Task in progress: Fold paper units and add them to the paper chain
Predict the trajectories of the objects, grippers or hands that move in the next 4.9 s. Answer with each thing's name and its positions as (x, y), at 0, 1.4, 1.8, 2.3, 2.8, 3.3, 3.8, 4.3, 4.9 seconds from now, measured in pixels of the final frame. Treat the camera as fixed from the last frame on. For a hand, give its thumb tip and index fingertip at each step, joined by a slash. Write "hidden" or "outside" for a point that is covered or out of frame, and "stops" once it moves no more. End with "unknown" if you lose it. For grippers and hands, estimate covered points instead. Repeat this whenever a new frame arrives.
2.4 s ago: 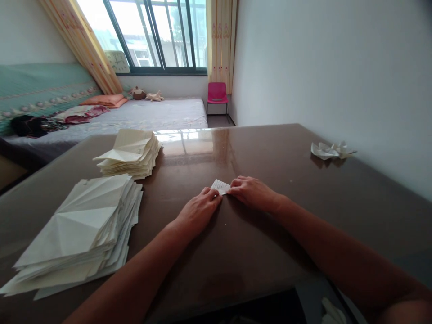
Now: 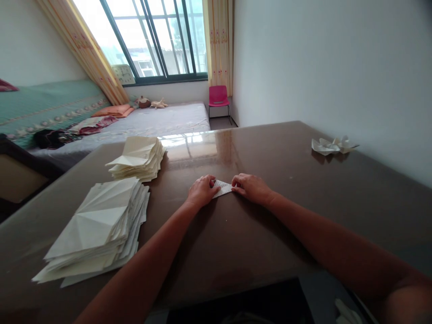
left hand: (219, 187)/(216, 179) (230, 189)/(233, 186) (229, 187)/(229, 189) (235, 201)/(234, 195) (221, 198)/(222, 202) (213, 198)/(216, 199) (212, 197)/(212, 197) (213, 196)/(212, 195) (216, 195)/(215, 197)
right hand: (233, 189)/(235, 187) (234, 188)/(233, 189) (236, 188)/(237, 189) (241, 186)/(243, 190) (235, 189)/(233, 192) (219, 194)/(212, 192) (219, 193)/(215, 188) (223, 193)/(221, 191) (221, 187)/(220, 189)

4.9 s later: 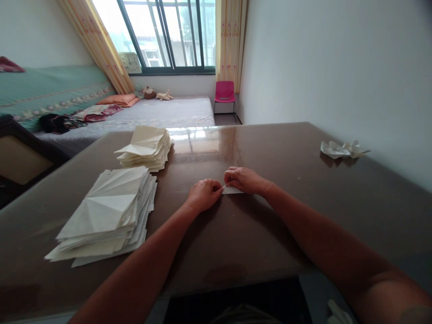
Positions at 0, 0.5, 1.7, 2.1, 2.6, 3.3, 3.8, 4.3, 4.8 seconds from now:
left hand: (223, 189)/(222, 192) (222, 188)/(219, 192) (225, 199)/(226, 196) (227, 198)/(227, 196) (228, 201)/(231, 186) (226, 199)/(227, 186) (219, 187)/(223, 179) (215, 180)/(218, 172) (216, 179)/(219, 171)
right hand: (229, 183)/(227, 184) (224, 186)/(222, 189) (244, 212)/(240, 190) (241, 198)/(242, 194) (231, 206)/(228, 182) (242, 192)/(237, 180) (235, 192)/(231, 187) (237, 188)/(232, 188) (236, 187)/(235, 190)

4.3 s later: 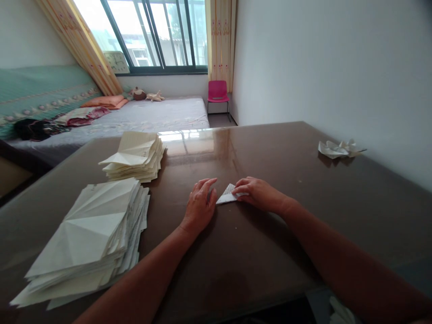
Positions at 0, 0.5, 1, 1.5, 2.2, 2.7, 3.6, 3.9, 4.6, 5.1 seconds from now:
small folded white paper: (228, 194) (228, 192) (228, 186) (228, 189) (230, 197) (228, 199) (232, 202) stops
left hand: (214, 190)/(217, 180) (215, 189)/(218, 180) (232, 195)/(221, 184) (226, 196)/(225, 189) (225, 197)/(225, 182) (220, 197)/(221, 186) (225, 205)/(227, 208) (224, 207)/(228, 208) (221, 203)/(219, 202) (217, 205)/(219, 206)
right hand: (238, 197)/(233, 197) (237, 196)/(235, 198) (233, 191)/(232, 191) (229, 192)/(232, 183) (230, 192)/(233, 192) (233, 191)/(232, 189) (246, 203)/(238, 204) (246, 204)/(239, 205) (233, 199)/(225, 197) (233, 199)/(225, 197)

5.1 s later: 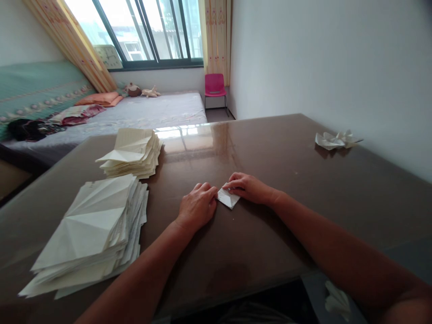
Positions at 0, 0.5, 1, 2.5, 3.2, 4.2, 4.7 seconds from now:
left hand: (214, 198)/(217, 199) (222, 205)/(231, 201) (225, 202)/(229, 199) (221, 191)/(228, 188) (222, 193)/(228, 188) (222, 203)/(228, 197) (223, 202)/(229, 196)
right hand: (230, 192)/(223, 190) (236, 198)/(227, 192) (239, 199)/(228, 197) (243, 192)/(241, 190) (248, 191)/(244, 193) (233, 195)/(228, 198) (250, 193)/(240, 197)

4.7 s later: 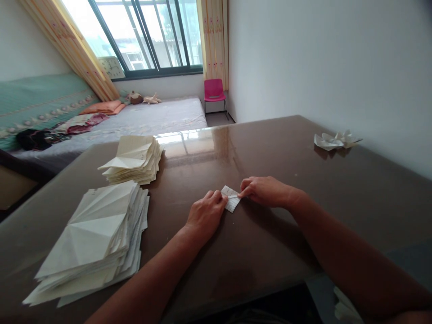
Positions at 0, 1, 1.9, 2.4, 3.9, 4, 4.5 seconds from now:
small folded white paper: (230, 198) (230, 200) (225, 186) (226, 191) stops
left hand: (223, 206)/(228, 200) (226, 197)/(226, 185) (224, 193)/(222, 191) (223, 198)/(227, 197) (222, 194)/(224, 187) (224, 193)/(227, 189) (226, 204)/(235, 193)
right hand: (250, 196)/(240, 201) (233, 194)/(233, 190) (230, 192)/(230, 182) (233, 195)/(231, 194) (236, 191)/(235, 190) stops

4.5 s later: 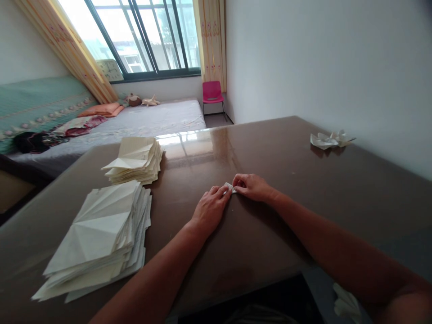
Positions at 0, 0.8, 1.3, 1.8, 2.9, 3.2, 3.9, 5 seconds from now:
left hand: (226, 201)/(235, 191) (225, 209)/(229, 190) (228, 208)/(229, 190) (231, 205)/(232, 191) (229, 203)/(232, 189) (230, 209)/(231, 190) (224, 201)/(230, 189) (215, 192)/(225, 188)
right hand: (236, 189)/(235, 188) (226, 213)/(225, 186) (228, 209)/(224, 186) (234, 205)/(228, 188) (236, 208)/(228, 187) (235, 210)/(229, 188) (232, 190)/(227, 181) (234, 187)/(231, 188)

